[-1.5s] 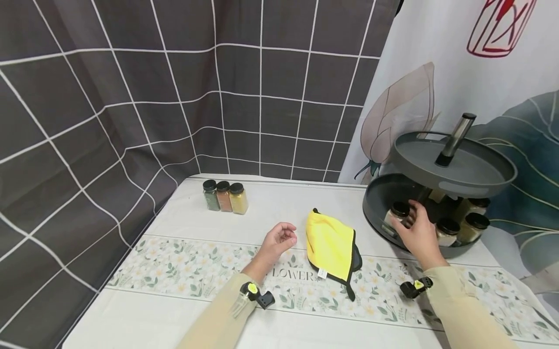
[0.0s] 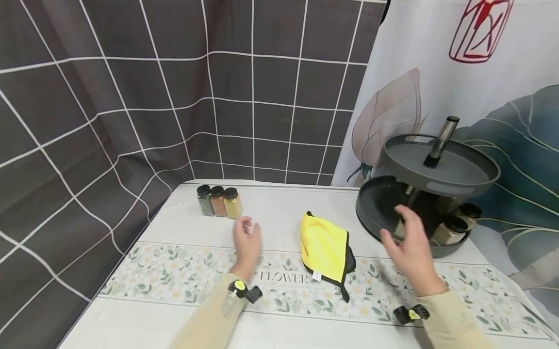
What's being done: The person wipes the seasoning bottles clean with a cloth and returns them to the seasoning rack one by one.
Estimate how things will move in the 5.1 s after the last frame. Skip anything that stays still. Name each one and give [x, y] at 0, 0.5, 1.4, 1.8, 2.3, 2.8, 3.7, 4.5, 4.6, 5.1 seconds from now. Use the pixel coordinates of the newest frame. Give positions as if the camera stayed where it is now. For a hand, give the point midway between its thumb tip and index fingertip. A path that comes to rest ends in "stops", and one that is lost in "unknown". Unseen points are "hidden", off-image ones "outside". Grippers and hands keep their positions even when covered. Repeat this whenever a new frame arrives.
green herb jar with black lid: [205, 200] [205, 200] [266, 236] [288, 236] [293, 246] [292, 246] [297, 243] stops
yellow cloth with dark trim: [326, 249] [326, 249] [326, 249] [322, 250] [321, 257] [319, 261] [320, 262] [318, 268] stops
left hand: [255, 222] [202, 198] [271, 236] [294, 237] [303, 243] stops
right hand: [397, 220] [371, 238] [324, 219] [320, 224] [302, 231] [303, 235] [315, 237] [314, 243] stops

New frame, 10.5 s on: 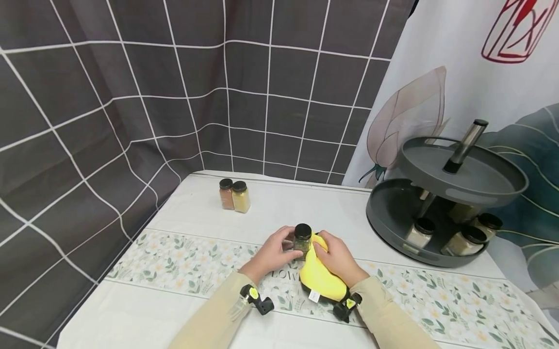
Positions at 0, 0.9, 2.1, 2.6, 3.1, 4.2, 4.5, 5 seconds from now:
green herb jar with black lid: [301, 239] [292, 230] [291, 224] [294, 225] [288, 222] [290, 225] [292, 227] [292, 230]
yellow cloth with dark trim: [320, 270] [314, 271] [318, 263] [319, 264] [322, 253] [309, 271] [311, 269] [329, 240]
left hand: [305, 242] [297, 234] [298, 225] [297, 225] [293, 223] [296, 227] stops
right hand: [318, 244] [313, 242] [315, 237] [318, 244] [324, 230] [314, 238] [318, 236] [347, 213]

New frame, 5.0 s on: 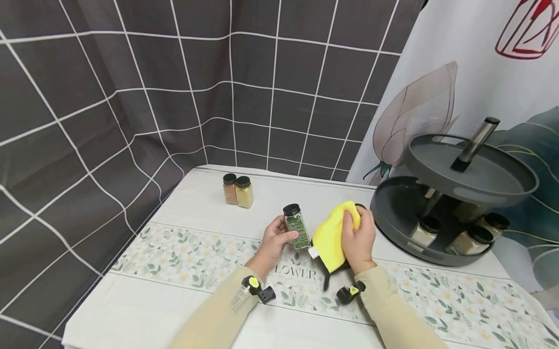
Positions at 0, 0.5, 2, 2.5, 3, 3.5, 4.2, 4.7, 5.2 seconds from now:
green herb jar with black lid: [296, 227] [297, 228] [389, 188] [393, 204] [397, 211] [412, 222] [424, 229] stops
yellow cloth with dark trim: [333, 238] [323, 230] [331, 228] stops
left hand: [300, 227] [301, 230] [300, 230] [300, 230] [300, 230] [300, 231] [300, 231] [300, 231] [287, 221]
right hand: [351, 211] [334, 204] [395, 188] [403, 204] [408, 212] [422, 222] [437, 229] [433, 229] [444, 228]

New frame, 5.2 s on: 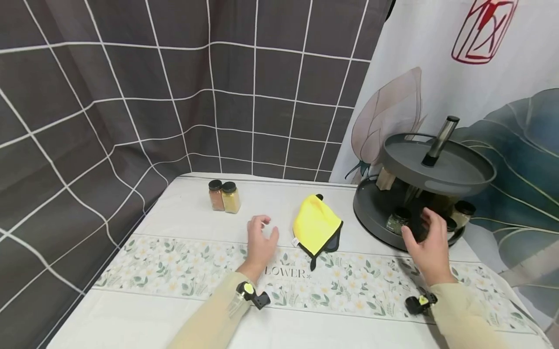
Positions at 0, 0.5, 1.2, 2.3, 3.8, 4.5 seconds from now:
reddish-brown spice jar with black lid: [216, 196] [216, 196] [209, 206] [285, 240] [299, 243] [303, 239]
yellow cloth with dark trim: [317, 226] [317, 226] [317, 226] [315, 232] [319, 252] [317, 262]
left hand: [274, 223] [216, 199] [208, 205] [288, 240] [307, 242] [307, 244]
right hand: [419, 219] [396, 231] [376, 230] [320, 208] [306, 222] [321, 232]

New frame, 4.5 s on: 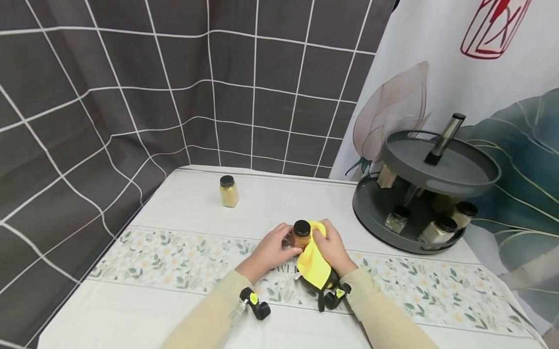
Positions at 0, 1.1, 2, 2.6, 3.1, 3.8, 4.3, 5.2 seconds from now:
right hand: [319, 229] [324, 228] [315, 229] [317, 227] [316, 231] [318, 232] [330, 228] [323, 227]

